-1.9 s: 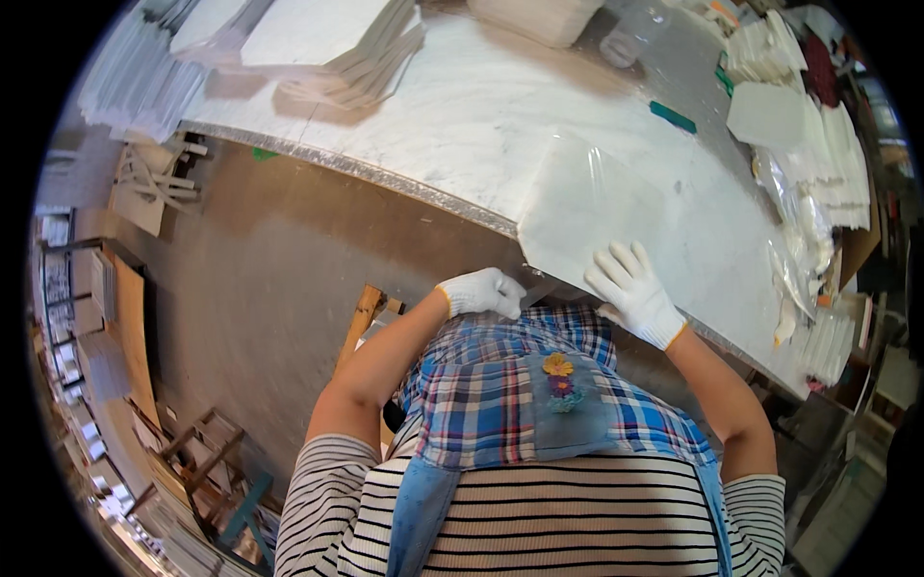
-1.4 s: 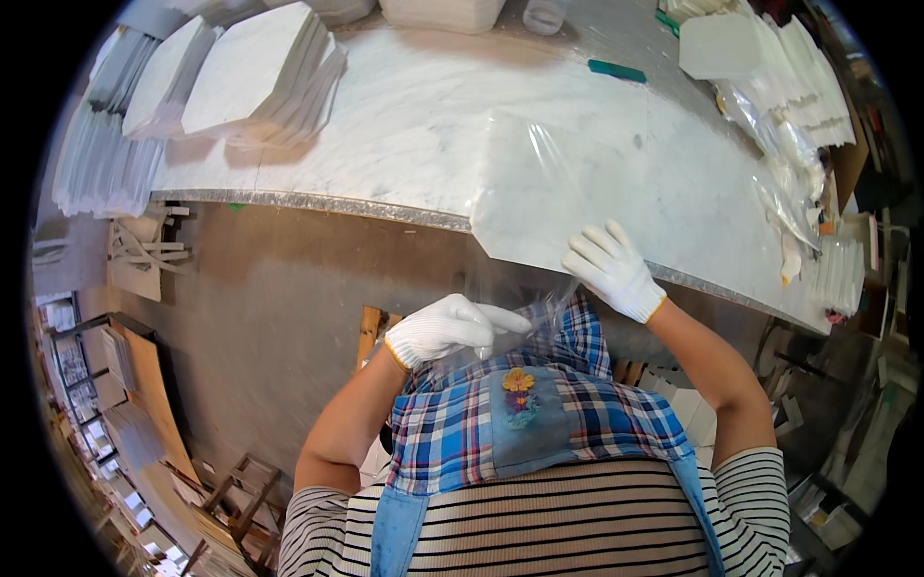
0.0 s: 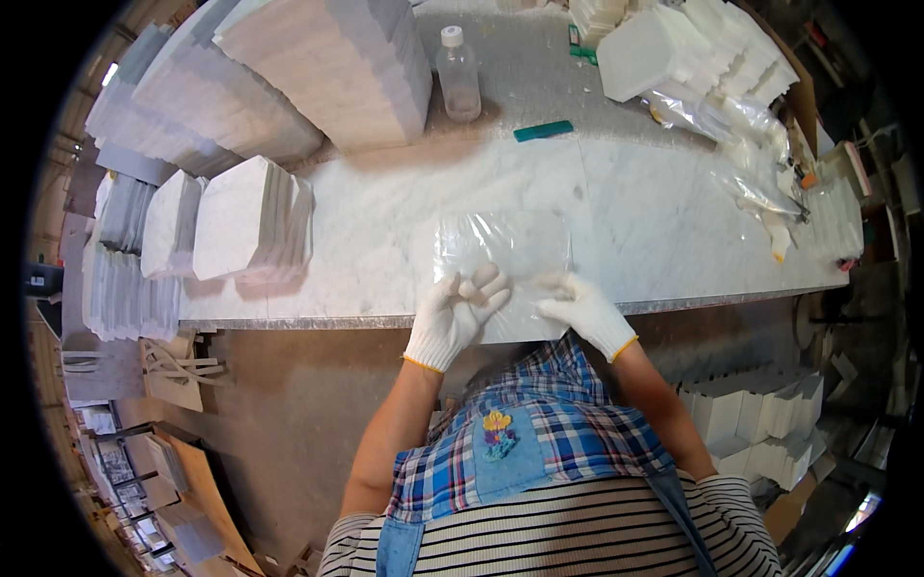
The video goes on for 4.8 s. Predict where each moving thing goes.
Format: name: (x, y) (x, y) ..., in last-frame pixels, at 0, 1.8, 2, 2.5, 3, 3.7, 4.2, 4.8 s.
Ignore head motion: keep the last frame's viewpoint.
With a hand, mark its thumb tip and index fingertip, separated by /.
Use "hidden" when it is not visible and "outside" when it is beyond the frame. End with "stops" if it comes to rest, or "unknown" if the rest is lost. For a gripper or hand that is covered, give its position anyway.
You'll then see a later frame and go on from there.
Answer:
white tile in clear plastic bag: (502, 274) hidden hidden (447, 350) (498, 473) (465, 466) (480, 475) (532, 508)
left hand: (461, 268)/(460, 298) (492, 300)/(509, 295) (489, 306)/(502, 299) (490, 333)/(489, 321) (520, 503)/(509, 482) (481, 491)/(474, 475) (508, 482)/(508, 466) (561, 450)/(559, 430)
right hand: (544, 304)/(543, 282) (481, 223)/(462, 202) (467, 236)/(443, 218) (480, 289)/(456, 278) (464, 448)/(475, 446) (430, 455)/(433, 447) (451, 484)/(452, 474) (511, 510)/(512, 501)

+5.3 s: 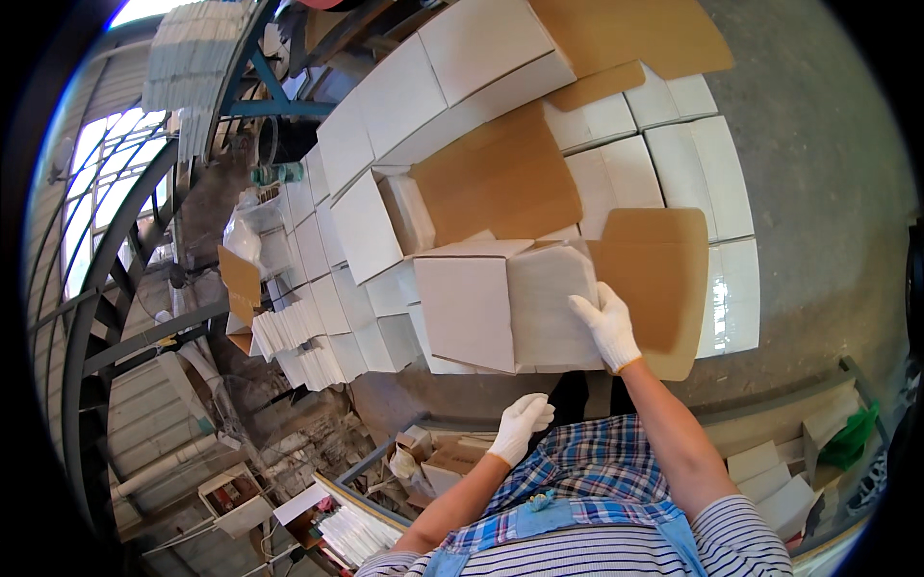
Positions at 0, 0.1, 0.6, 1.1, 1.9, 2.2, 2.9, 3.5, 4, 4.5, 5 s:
white tile in clear plastic bag: (546, 307) (552, 307) (540, 311) (528, 315) (541, 311) (532, 312) (521, 282) (523, 302) stops
white cardboard box with brown-lined lid: (465, 309) (465, 309) (467, 309) (467, 308) (467, 309) (466, 311) (463, 304) (467, 305) (471, 317) (490, 319) (481, 315)
left hand: (540, 400)/(545, 397) (525, 393)/(530, 387) (445, 313)/(423, 298) (436, 294)/(430, 290) (435, 294)/(433, 296) (430, 295)/(430, 294) (433, 295)/(432, 295) (434, 292)/(433, 290) (481, 247)/(476, 229) (507, 258)/(501, 248) (518, 257)/(498, 255)
right hand: (573, 299)/(579, 301) (579, 300)/(583, 300) (552, 309)/(556, 307) (537, 319)/(552, 308) (565, 310)/(572, 306) (551, 315)/(559, 312) (506, 325)/(523, 301) (552, 343)/(552, 333) (492, 362)/(496, 357) (491, 366)/(506, 356) (504, 365)/(507, 375)

